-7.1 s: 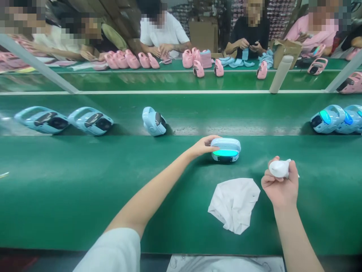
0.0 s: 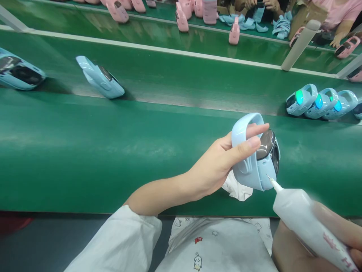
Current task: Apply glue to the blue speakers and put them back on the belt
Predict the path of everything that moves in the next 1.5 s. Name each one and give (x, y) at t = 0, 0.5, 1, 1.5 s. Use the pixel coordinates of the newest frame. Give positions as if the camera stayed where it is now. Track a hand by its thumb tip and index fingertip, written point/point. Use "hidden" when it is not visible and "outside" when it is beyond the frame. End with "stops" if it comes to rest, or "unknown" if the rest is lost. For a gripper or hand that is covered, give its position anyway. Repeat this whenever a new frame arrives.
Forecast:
white glue tube: hidden hidden (325, 198) (319, 181)
light blue speaker with handle: (256, 153) (257, 153) (243, 134) (218, 95)
left hand: (260, 139)/(270, 127) (265, 145)/(274, 133) (249, 121)/(254, 115) (225, 96)/(222, 86)

